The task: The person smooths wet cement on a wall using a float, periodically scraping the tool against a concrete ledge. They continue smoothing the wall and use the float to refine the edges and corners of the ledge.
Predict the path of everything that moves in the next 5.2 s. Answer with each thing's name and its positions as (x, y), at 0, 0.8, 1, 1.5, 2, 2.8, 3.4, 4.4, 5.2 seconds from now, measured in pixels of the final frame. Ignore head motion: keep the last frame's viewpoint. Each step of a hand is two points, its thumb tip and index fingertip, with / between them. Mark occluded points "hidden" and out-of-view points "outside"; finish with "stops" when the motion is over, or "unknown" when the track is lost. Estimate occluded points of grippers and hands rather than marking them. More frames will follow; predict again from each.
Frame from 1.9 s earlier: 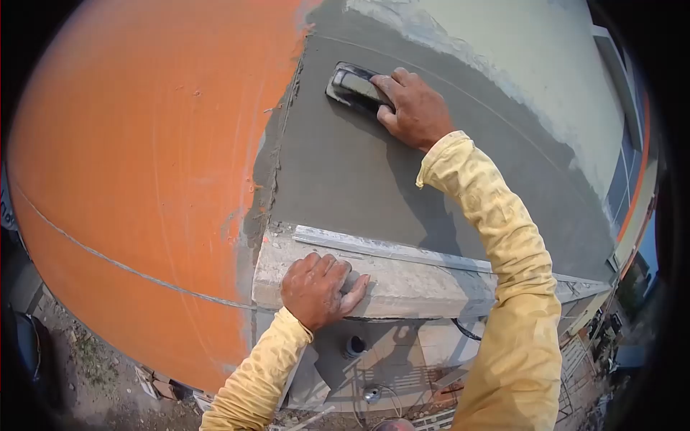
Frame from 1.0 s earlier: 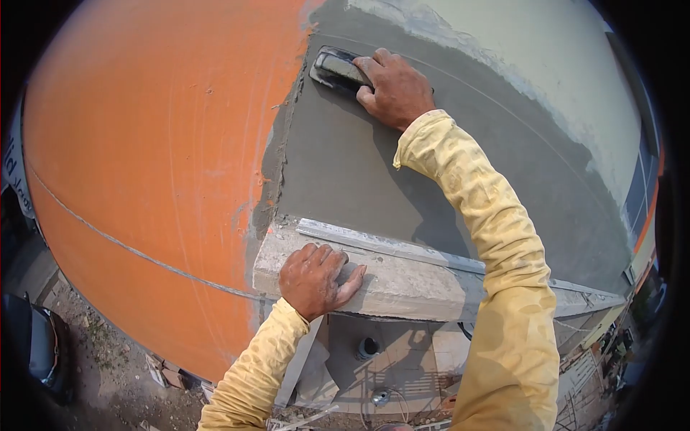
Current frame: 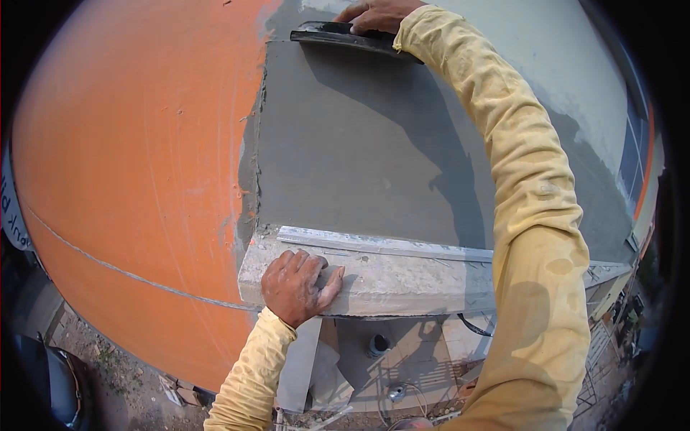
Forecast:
black plastering float: (356, 41) (380, 81) (346, 124) (403, 122) (435, 108) (428, 82) (369, 57) hidden (468, 74)
right hand: (374, 34)/(347, 23) (386, 86)/(385, 59) (341, 130)/(328, 109) (403, 124)/(410, 99) (430, 111)/(437, 89) (415, 79)/(426, 59) (358, 49)/(371, 28) unknown

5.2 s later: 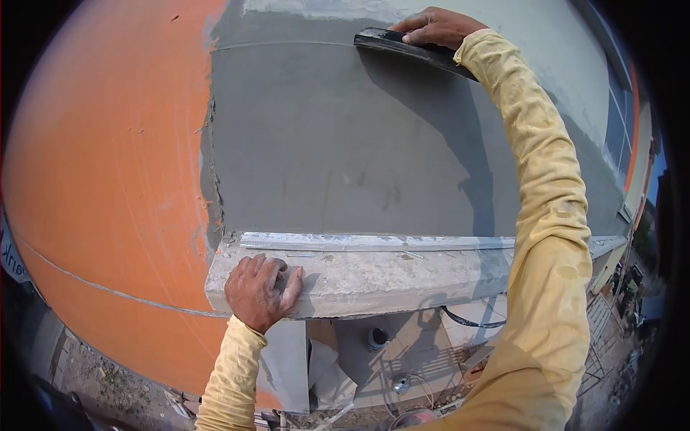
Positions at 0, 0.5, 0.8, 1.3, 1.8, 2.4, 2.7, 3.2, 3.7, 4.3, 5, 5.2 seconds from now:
black plastering float: (418, 52) (429, 80) (337, 110) (308, 84) (466, 115) (388, 77) (400, 85) (281, 105) (228, 38) (381, 41) (278, 250) (243, 279)
left hand: (293, 272)/(281, 274) (293, 270)/(282, 272) (296, 272)/(282, 274) (293, 271)/(280, 273) (298, 271)/(282, 271) (293, 271)/(279, 273) (299, 273)/(280, 271) (296, 277)/(279, 275) (295, 279)/(279, 275) (297, 280)/(281, 277) (211, 268)/(244, 263) (209, 311)/(236, 290)
right hand: (411, 43)/(395, 31) (428, 76)/(427, 49) (326, 116)/(316, 88) (287, 78)/(300, 54) (461, 105)/(469, 85) (381, 75)/(381, 50) (393, 75)/(403, 54) (278, 111)/(271, 85) (203, 37)/(203, 29) (362, 26)/(357, 22) (316, 224)/(295, 217) (266, 246)/(246, 245)

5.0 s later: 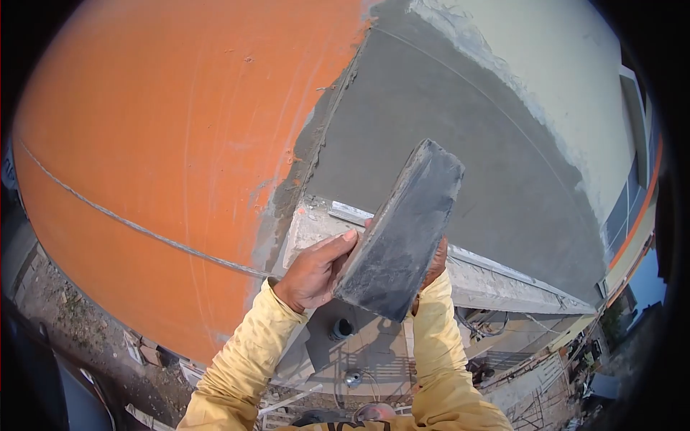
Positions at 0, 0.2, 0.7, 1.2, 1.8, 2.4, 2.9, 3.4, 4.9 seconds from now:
black plastering float: (401, 231) (358, 247) (253, 187) (298, 179) (324, 75) (354, 49) (324, 114) (302, 169) (304, 167)
left hand: (344, 231)/(373, 234) (322, 272)/(348, 256) (237, 198)/(244, 187) (284, 188)/(286, 178) (313, 81)/(313, 71) (346, 55)/(341, 41) (315, 120)/(312, 102) (292, 178)/(291, 158) (291, 174)/(292, 149)
right hand: (433, 219)/(403, 206) (392, 224)/(353, 216) (430, 242)/(428, 231) (419, 248)/(415, 246) (421, 252)/(419, 250) (420, 254)/(418, 250) (420, 256)/(419, 255) stops

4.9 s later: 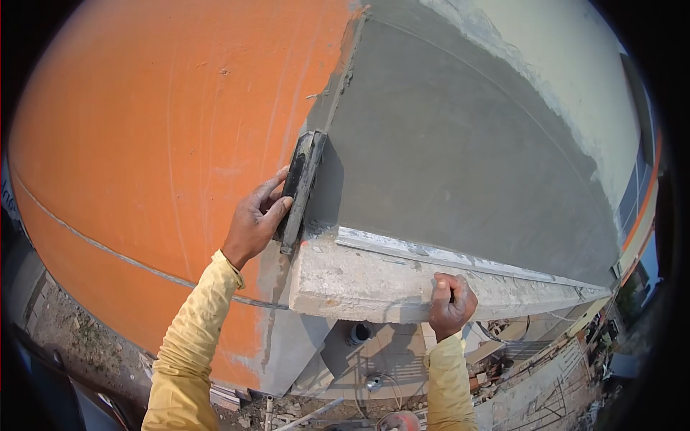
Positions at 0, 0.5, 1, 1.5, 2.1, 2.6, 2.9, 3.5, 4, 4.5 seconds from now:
black plastering float: (301, 191) (309, 88) (308, 172) (283, 262) (253, 217) (306, 172) (292, 238) (268, 155) (341, 49) (292, 224)
left hand: (287, 200)/(285, 170) (296, 98)/(291, 70) (295, 183)/(291, 154) (272, 274)/(270, 250) (240, 236)/(235, 211) (294, 183)/(292, 157) (280, 250)/(278, 230) (256, 172)/(255, 147) (335, 51)/(325, 41) (283, 239)/(284, 216)

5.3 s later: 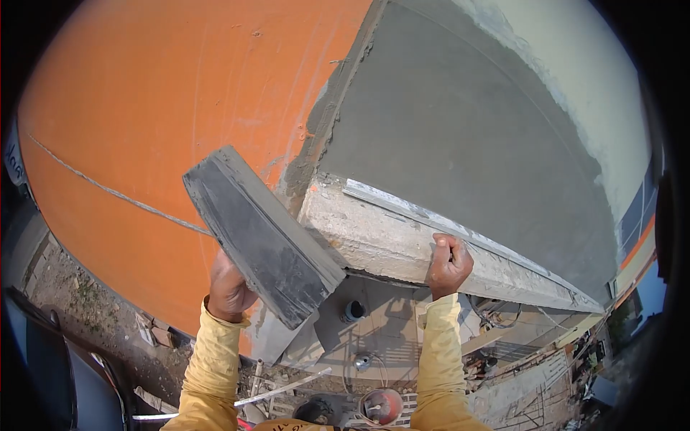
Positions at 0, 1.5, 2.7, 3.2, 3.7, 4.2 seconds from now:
black plastering float: (262, 237) (340, 134) (424, 52) (437, 72) (428, 82) (421, 81)
left hand: (236, 265)/(246, 227) (385, 217)/(371, 219) (385, 214)/(370, 218) (387, 217)/(372, 220) stops
right hand: (440, 238)/(437, 239) (370, 153)/(353, 127) (424, 73)/(443, 48) (431, 87)/(456, 70) (424, 97)/(446, 74) (427, 99)/(440, 69)

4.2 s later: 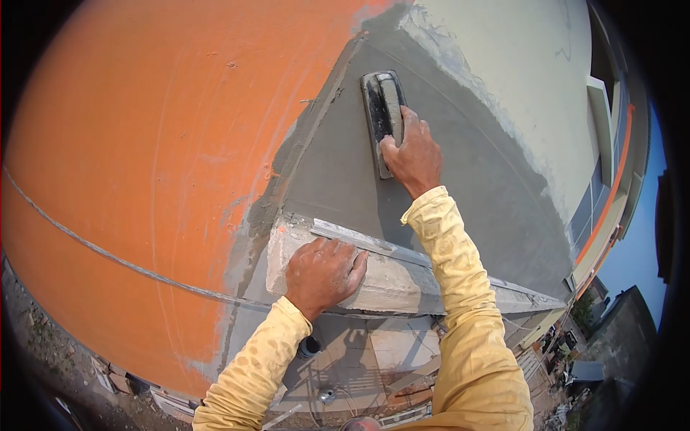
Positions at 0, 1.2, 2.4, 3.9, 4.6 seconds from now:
black plastering float: (387, 123) (382, 134) (411, 115) (413, 45) (393, 46)
right hand: (393, 139)/(405, 110) (392, 146)/(405, 117) (401, 122)/(421, 103) (423, 37)/(406, 15) (403, 38)/(378, 23)

